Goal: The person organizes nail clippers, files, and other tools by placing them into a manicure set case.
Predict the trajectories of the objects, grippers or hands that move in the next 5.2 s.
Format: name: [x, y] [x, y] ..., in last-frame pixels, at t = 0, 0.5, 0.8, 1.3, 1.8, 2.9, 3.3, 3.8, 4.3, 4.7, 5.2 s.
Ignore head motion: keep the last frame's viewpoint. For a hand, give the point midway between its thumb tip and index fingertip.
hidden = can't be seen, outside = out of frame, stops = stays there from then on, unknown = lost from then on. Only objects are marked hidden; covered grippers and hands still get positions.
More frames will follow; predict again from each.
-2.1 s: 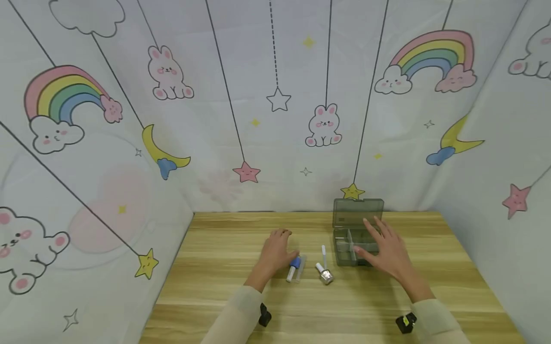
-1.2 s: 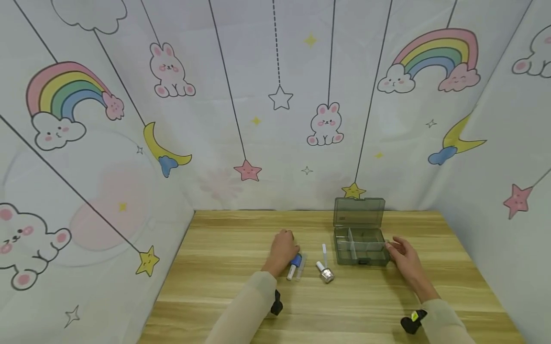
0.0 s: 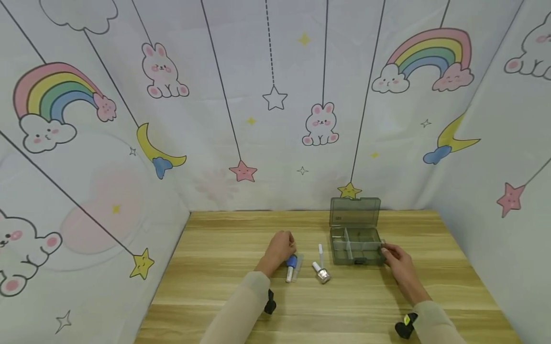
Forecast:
small metal nail clipper: hidden [307, 239] [321, 239] [337, 243] hidden hidden hidden hidden hidden hidden hidden
silver nail clipper: hidden hidden [276, 254] [276, 254] [276, 254] hidden hidden hidden [274, 255] [274, 255] [285, 244]
left hand: [289, 243] [305, 239] [317, 238] [333, 245] [336, 247] [288, 243] [273, 245] [271, 251] [269, 255] [268, 257] [280, 246]

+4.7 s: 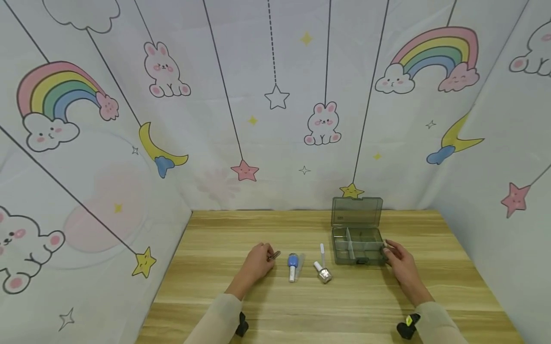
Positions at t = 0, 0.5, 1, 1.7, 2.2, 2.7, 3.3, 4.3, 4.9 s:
silver nail clipper: [275, 255] [286, 244] [313, 234] [336, 235] [342, 233] [339, 237] stops
left hand: [269, 256] [281, 246] [306, 235] [328, 231] [333, 232] [329, 230] [303, 240] [291, 257] [288, 257]

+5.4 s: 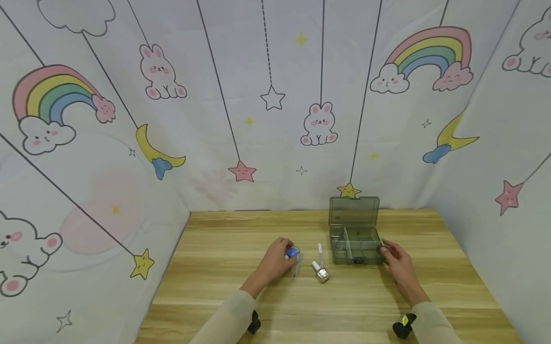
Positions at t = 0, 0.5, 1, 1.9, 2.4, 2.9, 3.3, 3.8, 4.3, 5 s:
blue nail polish bottle: [291, 253] [315, 241] [341, 242] [369, 248] [374, 248] [370, 254] stops
left hand: [290, 250] [313, 241] [339, 241] [365, 247] [371, 248] [360, 245] [334, 251] [322, 263] [317, 271] [319, 272]

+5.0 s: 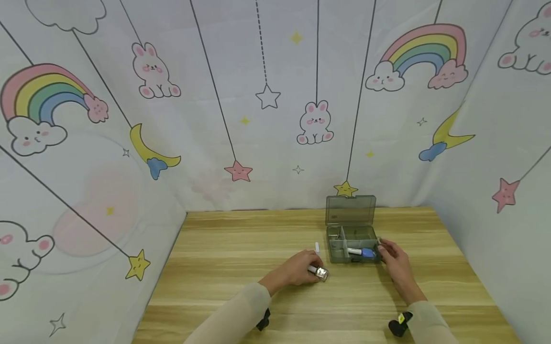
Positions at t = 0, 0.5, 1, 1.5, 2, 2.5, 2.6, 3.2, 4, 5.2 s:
silver glitter nail polish bottle: [319, 272] [323, 264] [343, 251] [357, 245] [364, 248] [366, 248] [362, 250] [354, 252] stops
left hand: [316, 271] [320, 264] [338, 252] [353, 245] [359, 248] [359, 248] [360, 248] [335, 246] [295, 252] [289, 259]

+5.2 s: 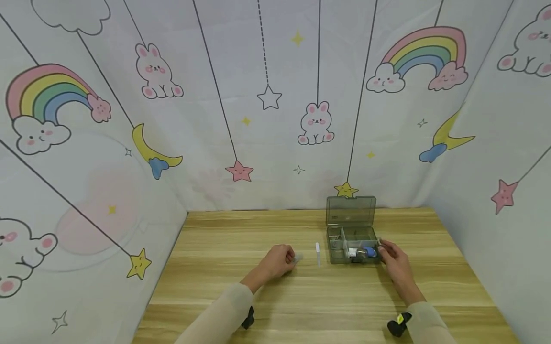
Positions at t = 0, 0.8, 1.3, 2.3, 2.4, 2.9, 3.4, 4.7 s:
flat gray nail file: [297, 260] [305, 246] [325, 235] [362, 226] [364, 226] [365, 229] hidden hidden
left hand: [290, 259] [301, 245] [318, 236] [352, 229] [354, 229] [355, 233] [351, 228] [292, 256]

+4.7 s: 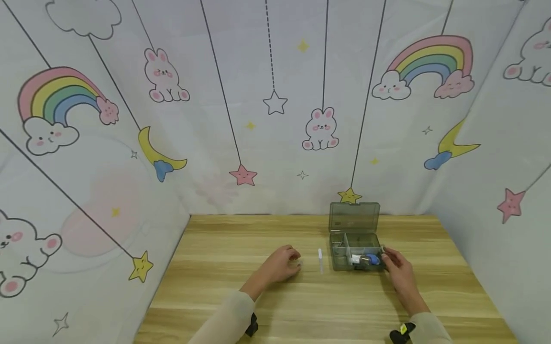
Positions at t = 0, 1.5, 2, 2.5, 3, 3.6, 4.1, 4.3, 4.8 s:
thin metal manicure tool: [298, 265] [298, 270] [300, 272] [309, 257] [332, 240] [358, 236] [368, 234] [369, 235] hidden
left hand: [295, 261] [292, 270] [291, 271] [301, 258] [325, 240] [349, 236] [358, 235] stops

